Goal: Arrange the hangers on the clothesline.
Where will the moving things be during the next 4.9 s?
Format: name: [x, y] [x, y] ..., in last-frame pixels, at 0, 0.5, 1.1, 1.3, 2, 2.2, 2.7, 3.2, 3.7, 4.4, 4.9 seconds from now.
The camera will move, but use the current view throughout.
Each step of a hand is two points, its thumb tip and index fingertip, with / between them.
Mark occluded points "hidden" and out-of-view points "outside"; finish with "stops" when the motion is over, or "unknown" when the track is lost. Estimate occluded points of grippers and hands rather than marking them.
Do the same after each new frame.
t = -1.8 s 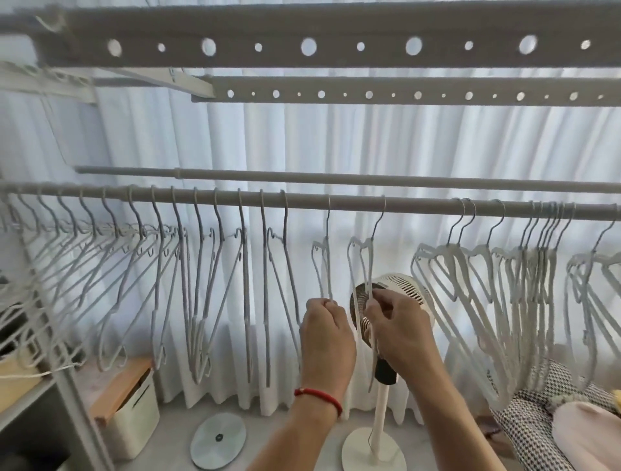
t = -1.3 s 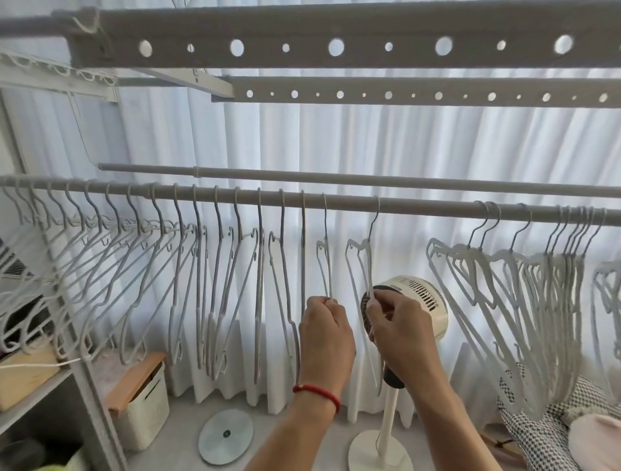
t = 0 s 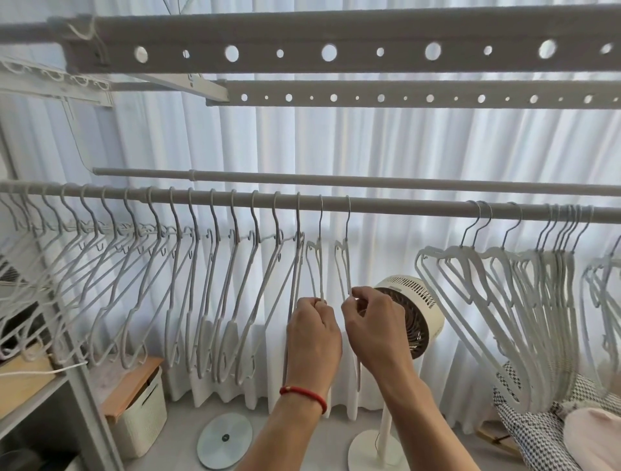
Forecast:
white plastic hanger: [318, 294] [320, 295] [306, 300] stops
white plastic hanger: [468, 311] [468, 311] [468, 311] [466, 299] [384, 300] [369, 299] [371, 300] [368, 302] [365, 300] [364, 299] [371, 305]
white plastic hanger: [483, 313] [483, 313] [483, 313] [487, 302] [412, 306] [401, 305] [400, 304] [394, 304] stops
left hand: [320, 298]/[330, 303] [317, 298]/[326, 303] [450, 305]/[452, 294] [485, 304]/[481, 325] [386, 293]/[397, 301] [371, 294]/[384, 300] [370, 295]/[384, 301] [366, 294]/[377, 301] [367, 296]/[376, 304] [368, 295]/[377, 303] [401, 316]/[362, 283]
right hand: [354, 293]/[350, 291] [351, 296]/[347, 308] [478, 300]/[483, 280] [486, 325]/[485, 311] [415, 300]/[412, 287] [405, 299]/[401, 286] [407, 298]/[403, 286] [398, 300]/[397, 287] [394, 301]/[394, 287] [403, 300]/[403, 284] [444, 298]/[445, 287]

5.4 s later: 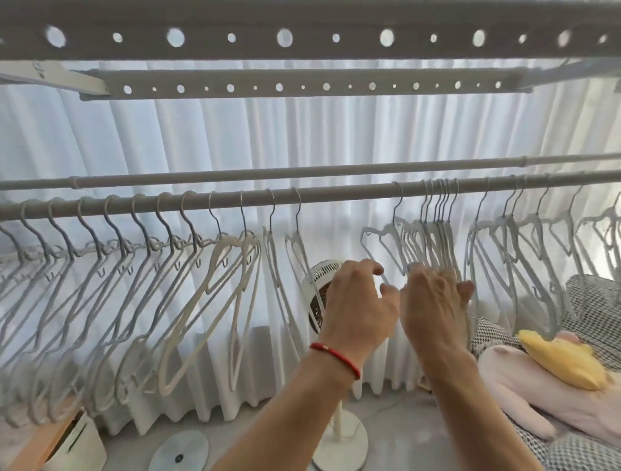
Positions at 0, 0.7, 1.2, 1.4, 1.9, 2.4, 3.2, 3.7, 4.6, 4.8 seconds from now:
white plastic hanger: [391, 270] [347, 283] [335, 286] [331, 286] [335, 287] [332, 293] stops
white plastic hanger: [418, 270] [418, 270] [418, 270] [418, 270] [418, 270] [418, 270] [402, 278] [368, 280] [346, 284] [347, 283]
white plastic hanger: hidden hidden hidden hidden hidden [458, 273] [458, 273] [458, 273] [439, 272] [411, 275]
left hand: [386, 281]/[382, 266] [370, 275]/[379, 281] [352, 275]/[360, 270] [346, 273]/[339, 266] [354, 276]/[337, 264] [425, 270]/[427, 251] [439, 273]/[446, 282] [395, 275]/[390, 275] [367, 281]/[375, 281] [367, 280]/[376, 281]
right hand: [408, 288]/[408, 285] [362, 281]/[348, 277] [337, 285]/[331, 283] [332, 283]/[327, 278] [336, 288]/[335, 271] [441, 268]/[434, 254] [450, 291]/[448, 268] [451, 290]/[444, 270] [450, 287]/[443, 274] [422, 283]/[419, 270]

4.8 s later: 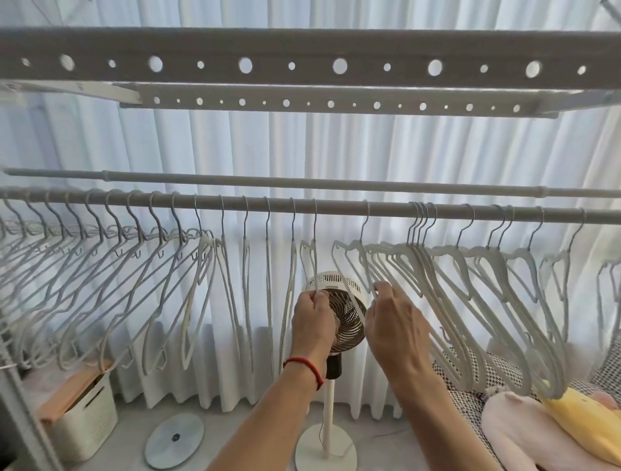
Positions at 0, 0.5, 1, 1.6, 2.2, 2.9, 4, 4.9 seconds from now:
white plastic hanger: [310, 294] [312, 292] [309, 293] [310, 293] [313, 306] stops
white plastic hanger: [361, 294] [333, 290] [333, 292] [328, 291] [335, 307] stops
white plastic hanger: [412, 306] [412, 306] [412, 306] [412, 306] [412, 306] [407, 301] [358, 296] [358, 309]
left hand: [320, 294]/[330, 295] [320, 294]/[331, 295] [330, 296]/[322, 291] [324, 306]/[315, 283] [364, 292]/[371, 268] [402, 292]/[405, 304] [366, 289]/[375, 297] [417, 286]/[411, 281]
right hand: [373, 304]/[374, 291] [347, 296]/[344, 290] [338, 305]/[344, 293] [335, 304]/[339, 293] [402, 290]/[399, 278] [420, 311]/[422, 301] [400, 314]/[400, 303] [406, 317]/[400, 309]

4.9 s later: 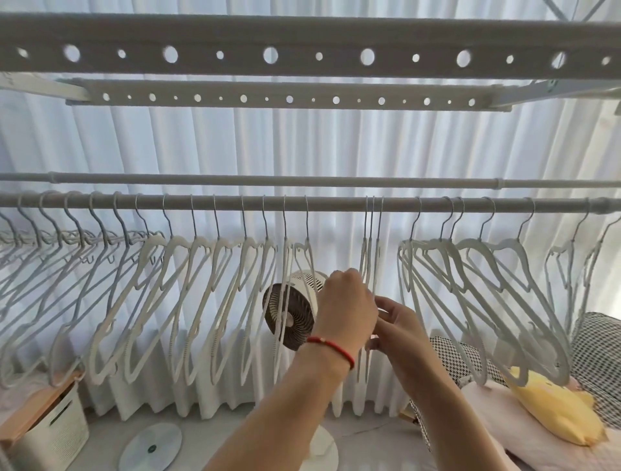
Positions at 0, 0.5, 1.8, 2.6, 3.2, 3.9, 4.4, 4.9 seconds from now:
white plastic hanger: [363, 296] [345, 297] [323, 308] stops
white plastic hanger: [369, 306] [369, 306] [368, 296] [364, 299] [347, 299] [351, 302] stops
white plastic hanger: [376, 307] [383, 304] [379, 303] [388, 304] [386, 305] [372, 302] [369, 301] [375, 302]
left hand: [363, 281]/[361, 276] [352, 280]/[359, 295] [383, 295]/[374, 278] [372, 290]/[374, 297] [355, 289]/[364, 294] [384, 301]/[343, 265] [376, 293]/[350, 254] [381, 300]/[356, 262]
right hand: [355, 313]/[351, 305] [377, 304]/[386, 285] [376, 301]/[370, 301] [389, 302]/[380, 302] [390, 302]/[381, 300] [380, 298]/[371, 302] [374, 300]/[368, 301] [384, 300]/[376, 298]

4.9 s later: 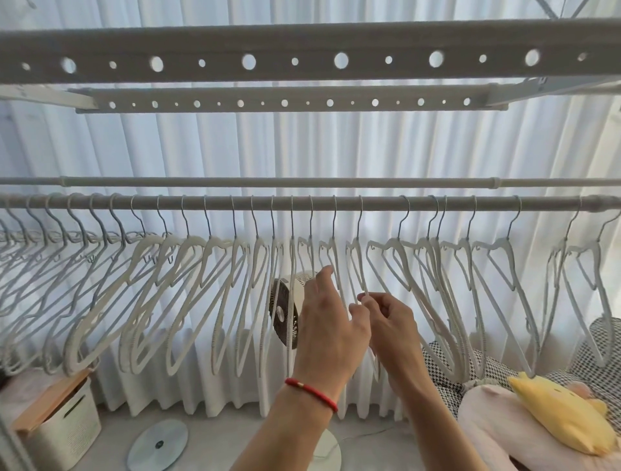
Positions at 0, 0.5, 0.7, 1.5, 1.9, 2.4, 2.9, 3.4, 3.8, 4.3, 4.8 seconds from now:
white plastic hanger: [409, 305] [409, 305] [409, 305] [414, 300] [391, 294] [384, 295] [385, 306] stops
white plastic hanger: [435, 307] [435, 307] [435, 307] [435, 307] [435, 307] [435, 307] [435, 307] [435, 299] [433, 297] [416, 297] [412, 296]
left hand: [355, 295]/[333, 258] [361, 294]/[347, 258] [369, 287]/[367, 259] [429, 288]/[424, 297] [391, 286]/[399, 302] [399, 290]/[373, 282] [447, 283]/[436, 264] [437, 280]/[442, 284] [432, 275]/[433, 279] [413, 280]/[410, 271] [407, 279]/[405, 267]
right hand: [365, 297]/[358, 295] [369, 298]/[360, 309] [381, 304]/[379, 299] [453, 289]/[444, 279] [458, 291]/[446, 281] [453, 296]/[447, 284] [445, 281]/[447, 273] [451, 277]/[443, 265] stops

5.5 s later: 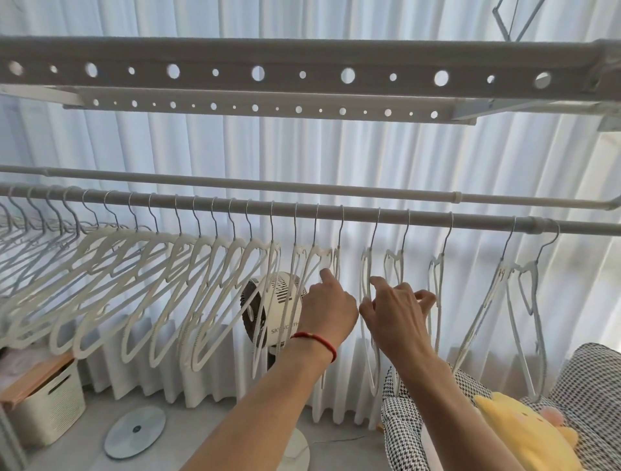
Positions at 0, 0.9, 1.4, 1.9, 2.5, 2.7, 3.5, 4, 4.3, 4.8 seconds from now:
white plastic hanger: [335, 305] [342, 317] stops
white plastic hanger: [369, 311] [365, 314] [357, 318] stops
white plastic hanger: [436, 315] [436, 315] [436, 315] [436, 315] [434, 315] [419, 313] [408, 317] [403, 319] [405, 321] [412, 322]
left hand: [338, 288]/[328, 273] [365, 283]/[360, 265] [405, 291]/[397, 276] [390, 298]/[391, 292] [387, 296]/[388, 293] [389, 297]/[389, 289] [394, 294]/[385, 281] [395, 293]/[383, 273] stops
right hand: [373, 294]/[372, 287] [377, 289]/[377, 281] [437, 310]/[434, 289] [436, 307]/[438, 284] [439, 306]/[440, 304] [428, 305]/[429, 299] [414, 304]/[414, 297] [410, 300]/[412, 298] [413, 306]/[418, 312] [414, 312]/[423, 319]

